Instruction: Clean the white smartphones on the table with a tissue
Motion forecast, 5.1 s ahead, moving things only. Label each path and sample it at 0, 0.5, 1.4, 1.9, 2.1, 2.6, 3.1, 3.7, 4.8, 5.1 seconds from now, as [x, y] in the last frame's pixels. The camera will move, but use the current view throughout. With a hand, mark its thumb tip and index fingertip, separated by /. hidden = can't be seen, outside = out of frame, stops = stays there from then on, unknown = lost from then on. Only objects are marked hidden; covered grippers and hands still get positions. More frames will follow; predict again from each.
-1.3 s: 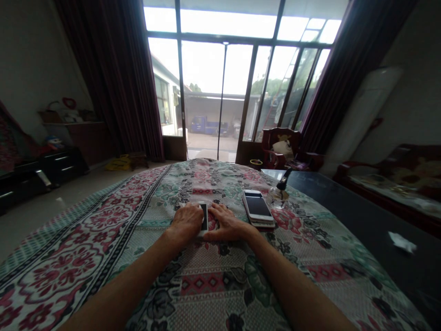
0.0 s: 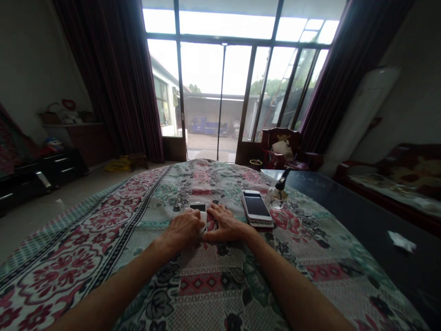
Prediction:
white tissue: [203, 219] [195, 212] [190, 226] [203, 221] [193, 226] [201, 222] [187, 213] [188, 219] [187, 204] [189, 201]
left hand: [201, 232]/[200, 233] [192, 220]/[195, 224] [187, 238]/[195, 241] [203, 235]/[206, 235] [188, 239]/[197, 241] [199, 233]/[203, 236] [182, 220]/[192, 222] [184, 227]/[193, 230] [184, 212]/[191, 214] [186, 206]/[192, 208]

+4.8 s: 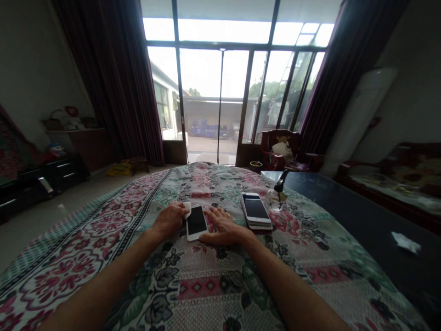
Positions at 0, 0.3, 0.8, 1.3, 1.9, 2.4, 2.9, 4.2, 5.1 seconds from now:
white tissue: [187, 208] [188, 205] [185, 206] [189, 206] [190, 205] [197, 211] [189, 207] stops

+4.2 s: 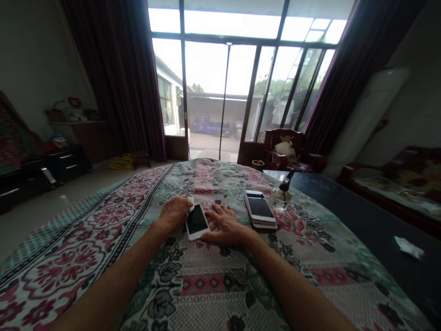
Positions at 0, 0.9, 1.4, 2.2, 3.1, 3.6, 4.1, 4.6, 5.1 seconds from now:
white tissue: [191, 203] [188, 203] [191, 204] [186, 201] [190, 205] [187, 201] [190, 204] [188, 216] [196, 201]
left hand: [187, 208]/[190, 212] [185, 207]/[187, 212] [187, 208]/[190, 214] [184, 206]/[187, 212] [186, 208]/[189, 213] [185, 206]/[188, 211] [186, 210]/[189, 214] [184, 224]/[188, 229] [194, 206]/[194, 211]

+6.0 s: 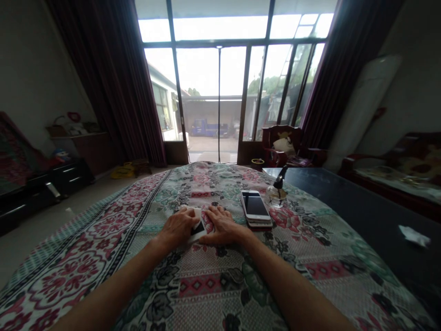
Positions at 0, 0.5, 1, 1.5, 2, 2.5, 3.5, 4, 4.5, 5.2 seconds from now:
white tissue: [196, 214] [190, 224] [188, 219] [181, 212] [180, 211] [181, 204] [188, 207] [186, 207] [186, 214] [195, 218]
white smartphone: [197, 228] [194, 223] [194, 224] [193, 223] [193, 223] [199, 214] [202, 213] [199, 219] [203, 206] [253, 201]
left hand: [195, 226]/[197, 227] [189, 233]/[196, 235] [183, 225]/[195, 219] [175, 221]/[185, 212] [174, 219]/[184, 210] [177, 211]/[183, 202] [182, 215]/[192, 207] [182, 213]/[189, 208] [184, 221]/[189, 215] [189, 222]/[194, 212]
right hand: [199, 245]/[203, 211] [199, 244]/[203, 212] [199, 243]/[196, 216] [198, 239]/[197, 214] [195, 234]/[193, 219] [200, 226]/[193, 202] [203, 225]/[195, 203] [203, 231]/[191, 210] [201, 219]/[202, 201] [244, 199]/[252, 194]

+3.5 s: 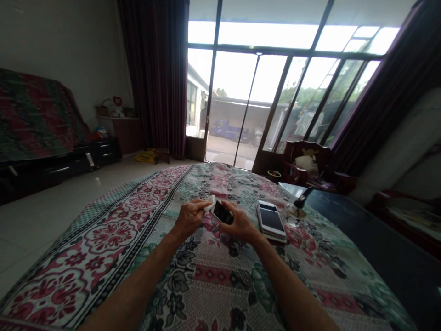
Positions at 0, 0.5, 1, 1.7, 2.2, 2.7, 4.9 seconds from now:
white tissue: [209, 203] [208, 203] [206, 209] [213, 215] [212, 212] stops
white smartphone: [222, 212] [219, 216] [224, 206] [271, 213] [271, 214] [273, 215] [270, 213]
stack of white smartphones: [271, 222] [271, 222] [271, 222] [271, 222] [271, 222] [271, 222] [272, 232]
left hand: [205, 209]/[215, 205] [205, 207]/[212, 204] [204, 215]/[209, 211] [208, 217]/[214, 209] [209, 218]/[214, 212] [223, 242]/[230, 239] [269, 213]/[263, 206]
right hand: [221, 223]/[217, 201] [221, 229]/[213, 207] [220, 218]/[223, 201] [262, 209]/[271, 207] [268, 206]/[279, 207] [295, 238]/[285, 230] [279, 218]/[277, 211]

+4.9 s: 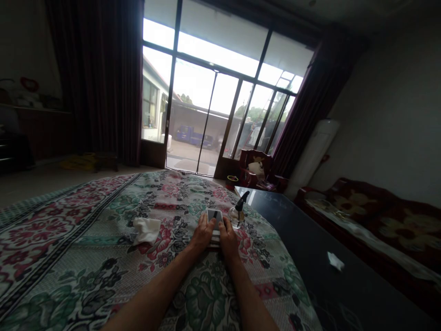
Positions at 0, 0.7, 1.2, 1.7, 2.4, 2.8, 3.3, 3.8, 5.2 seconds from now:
white smartphone: [215, 219] [212, 219] [213, 221] [213, 223] [207, 237] [155, 249] [6, 276] [41, 236] [47, 235]
stack of white smartphones: [215, 238] [215, 240] [212, 240] [214, 241] [209, 257] [155, 284] outside [19, 272] [25, 269]
left hand: [213, 219]/[210, 213] [217, 221]/[206, 212] [210, 217]/[211, 218] [211, 224]/[213, 218] [205, 243]/[209, 231] [141, 260]/[153, 239] outside/[11, 263] unknown

